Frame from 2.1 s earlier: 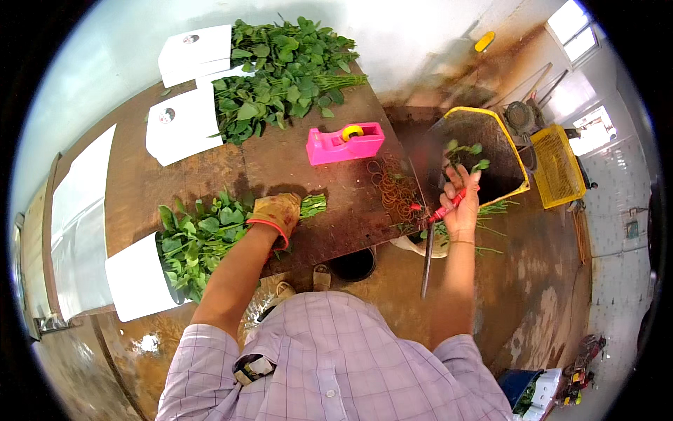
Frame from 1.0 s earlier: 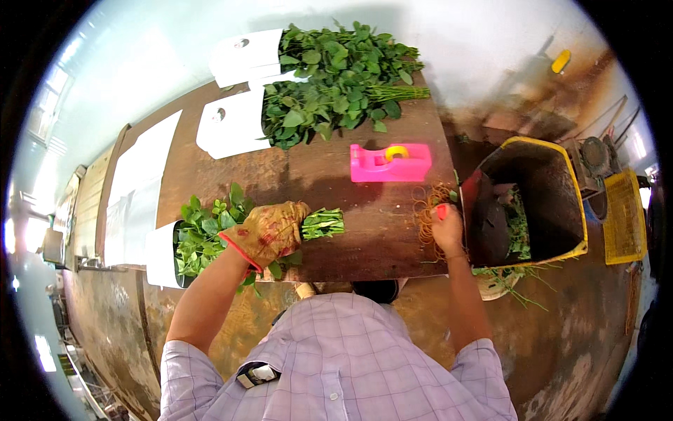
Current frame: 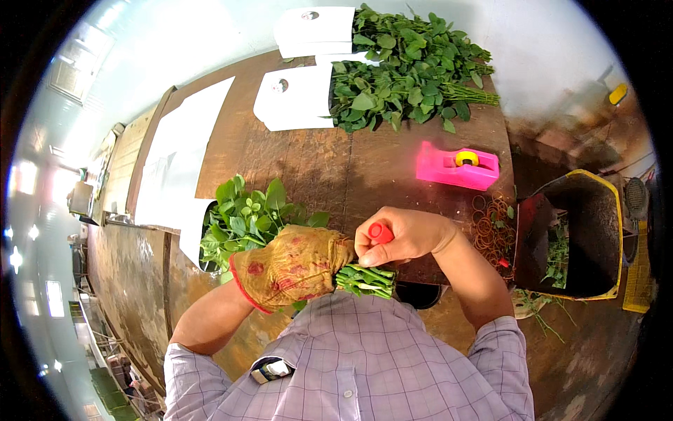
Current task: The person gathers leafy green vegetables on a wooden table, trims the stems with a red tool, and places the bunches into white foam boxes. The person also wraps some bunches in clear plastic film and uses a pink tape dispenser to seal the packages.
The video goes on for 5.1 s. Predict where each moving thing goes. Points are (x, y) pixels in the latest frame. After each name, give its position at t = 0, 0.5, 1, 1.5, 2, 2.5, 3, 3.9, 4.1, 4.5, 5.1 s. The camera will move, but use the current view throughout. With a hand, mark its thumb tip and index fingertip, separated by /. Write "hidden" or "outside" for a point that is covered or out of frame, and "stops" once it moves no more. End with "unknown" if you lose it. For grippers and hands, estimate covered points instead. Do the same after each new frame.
rose bunch in white sleeve with green and red print: (244, 234) (247, 212) (266, 213) (275, 216) (268, 201) stops
red marker pen: (379, 234) (369, 251) (405, 163) (431, 226) (399, 249) (400, 242) (272, 282) (223, 329) (235, 324) (258, 288) (299, 289)
orange rubber band: (354, 256) (373, 214) (385, 188) (408, 208) hidden hidden hidden hidden hidden hidden hidden
left hand: (312, 262)/(327, 248) (337, 223)/(347, 209) (360, 216)/(366, 202) (370, 217)/(375, 202) (356, 190)/(361, 172) (355, 252)/(362, 236) (282, 310)/(277, 295) (227, 332)/(233, 325) (233, 325)/(238, 321) (264, 301)/(274, 295) (199, 262)/(206, 263)
right hand: (368, 267)/(374, 262) (366, 220)/(365, 228) (393, 156)/(398, 171) (442, 186)/(437, 206) (384, 241)/(389, 233) (387, 236)/(391, 235) (260, 285)/(278, 283) (217, 334)/(216, 327) (229, 328)/(228, 321) (254, 288)/(253, 281) (364, 262)/(371, 263)

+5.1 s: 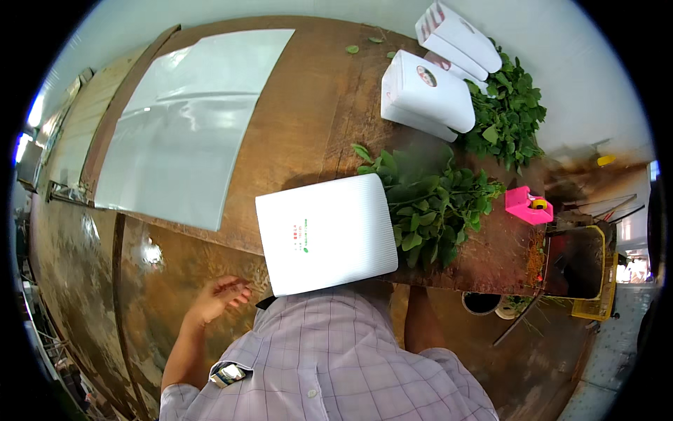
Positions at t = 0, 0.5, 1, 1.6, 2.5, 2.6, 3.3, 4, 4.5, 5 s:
rose bunch in white sleeve with green and red print: (381, 221) (375, 210) (393, 222) (491, 280) (491, 297) (490, 300) (485, 305) (503, 239) (451, 230) (383, 182)
red marker pen: (375, 308) (407, 303) (370, 313) (433, 368) outside outside outside (466, 410) (471, 375) (468, 338)
left hand: (240, 283)/(245, 283) (271, 244)/(277, 243) (303, 282)/(302, 291) (447, 279)/(485, 330) (450, 298)/(486, 318) (448, 303)/(484, 324) (441, 310)/(473, 325) (463, 259)/(504, 282) (383, 244)/(448, 267) (246, 180)/(300, 192)
right hand: (405, 271)/(410, 272) (400, 304)/(403, 309) (399, 286)/(378, 288) (503, 353)/(504, 321) outside outside/(461, 419) outside (482, 395)/(467, 403) (489, 359)/(477, 368) (488, 324)/(473, 324)

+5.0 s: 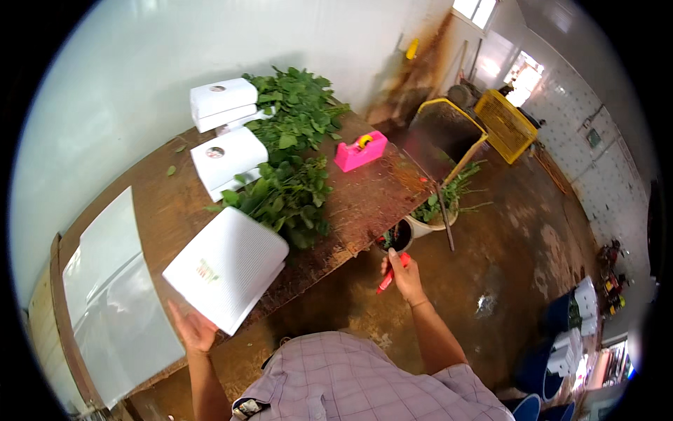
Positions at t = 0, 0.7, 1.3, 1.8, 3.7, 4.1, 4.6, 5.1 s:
red marker pen: (392, 273) (439, 206) (443, 205) (424, 193) hidden hidden hidden hidden
small red marker cap: (424, 179) (424, 179) (413, 176) (404, 190) hidden hidden hidden hidden
pile of orange rubber bands: (406, 172) (406, 172) (406, 172) (406, 172) (407, 185) (410, 192) (419, 217) hidden
small black bucket: (395, 236) (395, 236) (395, 236) (395, 236) (389, 273) (404, 259) (407, 243) (399, 251)
left hand: (169, 305)/(202, 289) (370, 192)/(365, 185) (410, 170)/(409, 174) (401, 186)/(405, 193) (367, 282)/(367, 288) (396, 268)/(398, 272) (400, 257)/(404, 263) (393, 260)/(395, 266)
right hand: (393, 252)/(386, 262) (450, 199)/(442, 203) (450, 199)/(444, 200) (423, 184)/(422, 185) (400, 185)/(399, 179) (402, 197)/(403, 193) (407, 237)/(407, 233) (410, 232)/(411, 224)

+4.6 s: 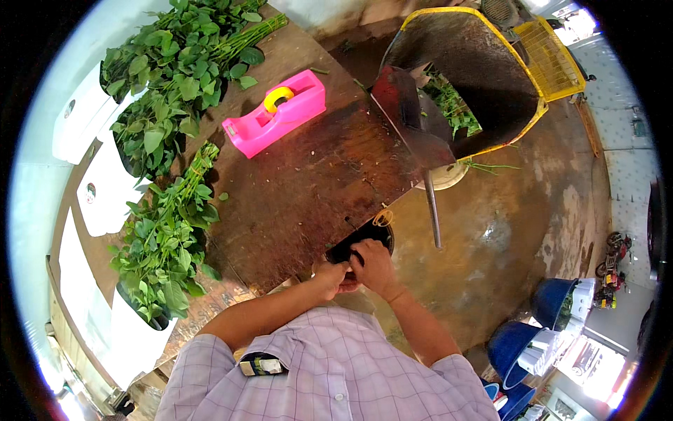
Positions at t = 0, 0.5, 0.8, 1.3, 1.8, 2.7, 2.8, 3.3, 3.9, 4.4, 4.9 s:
rose bunch in white sleeve with green and red print: (162, 268) (162, 268) (162, 268) (162, 268) (162, 268) (142, 291) (147, 289) (150, 289) (129, 303) (90, 335) (92, 363)
pink tape dispenser: (276, 114) (276, 114) (276, 114) (279, 115) (293, 167) (251, 264) (247, 267) (205, 298) stops
small black bucket: (363, 244) (351, 252) (346, 254) (345, 247) stops
left hand: (349, 264)/(355, 270) (342, 262)/(345, 267) (331, 260)/(335, 268) (265, 321)/(269, 321) (151, 344)/(154, 340) (137, 335)/(139, 330) (139, 332)/(143, 329) (135, 335)/(138, 330) (124, 346)/(127, 339) (122, 381)/(120, 378) (123, 389)/(125, 391)
right hand: (353, 255)/(355, 246) (364, 241)/(368, 227) (358, 247)/(363, 232) (277, 68)/(293, 69) (296, 121)/(303, 124) (247, 224)/(248, 210) (239, 235)/(245, 219) (171, 326)/(175, 316) (149, 334)/(149, 313) (101, 346)/(99, 340) (100, 363)/(100, 356)

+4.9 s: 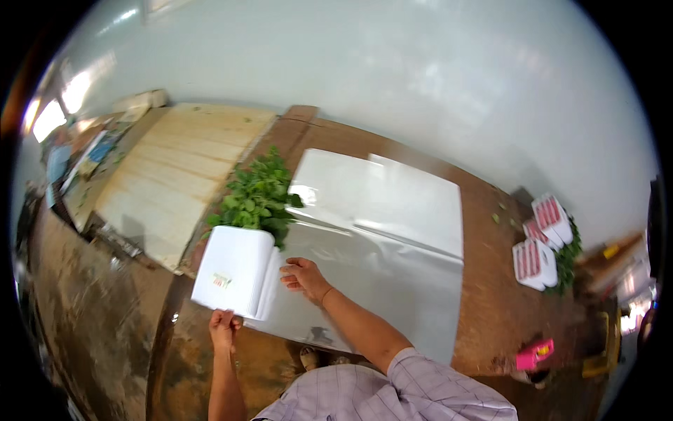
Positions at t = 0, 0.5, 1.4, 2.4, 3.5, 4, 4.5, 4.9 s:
rose bunch in white sleeve with oval picture: (543, 265) (543, 265) (543, 265) (539, 278) (425, 263) (428, 267) (418, 256) (438, 263)
left hand: (229, 312)/(228, 316) (334, 323)/(331, 322) (483, 298)/(480, 297) (511, 280)/(510, 279) (357, 237)/(357, 230) (358, 280)/(353, 267) (338, 272)/(339, 275) (348, 282)/(345, 276)
right hand: (289, 266)/(287, 260) outside (589, 356)/(597, 355) (546, 341)/(543, 337) (470, 284)/(462, 280) (477, 287)/(467, 284) (466, 290)/(466, 291) (522, 350)/(533, 357)

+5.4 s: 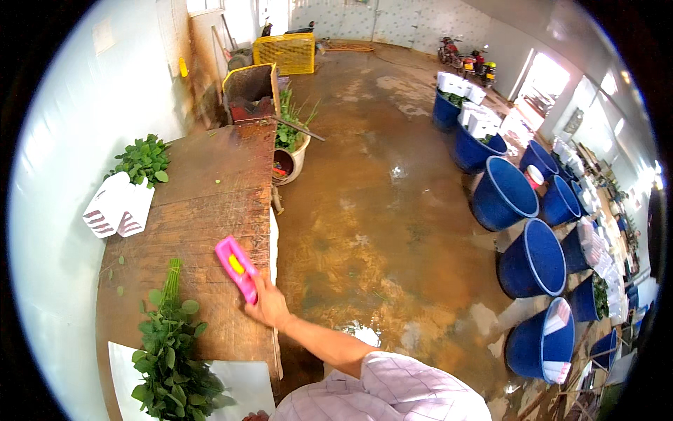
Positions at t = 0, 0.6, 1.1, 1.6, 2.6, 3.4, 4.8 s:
rose bunch in white sleeve with oval picture: (173, 368) (173, 368) (173, 368) (173, 368) (178, 391) (177, 390) (195, 375)
pink tape dispenser: (238, 268) (248, 326) (248, 326) (248, 326) (235, 320) (212, 302) (212, 302)
clear plastic film sheet: (231, 392) (231, 388) outside outside (208, 419) (207, 419) outside
left hand: (257, 399)/(251, 397) (262, 404)/(255, 400) outside outside outside outside outside
right hand: (250, 302)/(254, 273) (262, 400)/(248, 391) (256, 399)/(255, 397) (172, 382)/(172, 379) (257, 333)/(256, 303) (249, 309)/(254, 307) outside

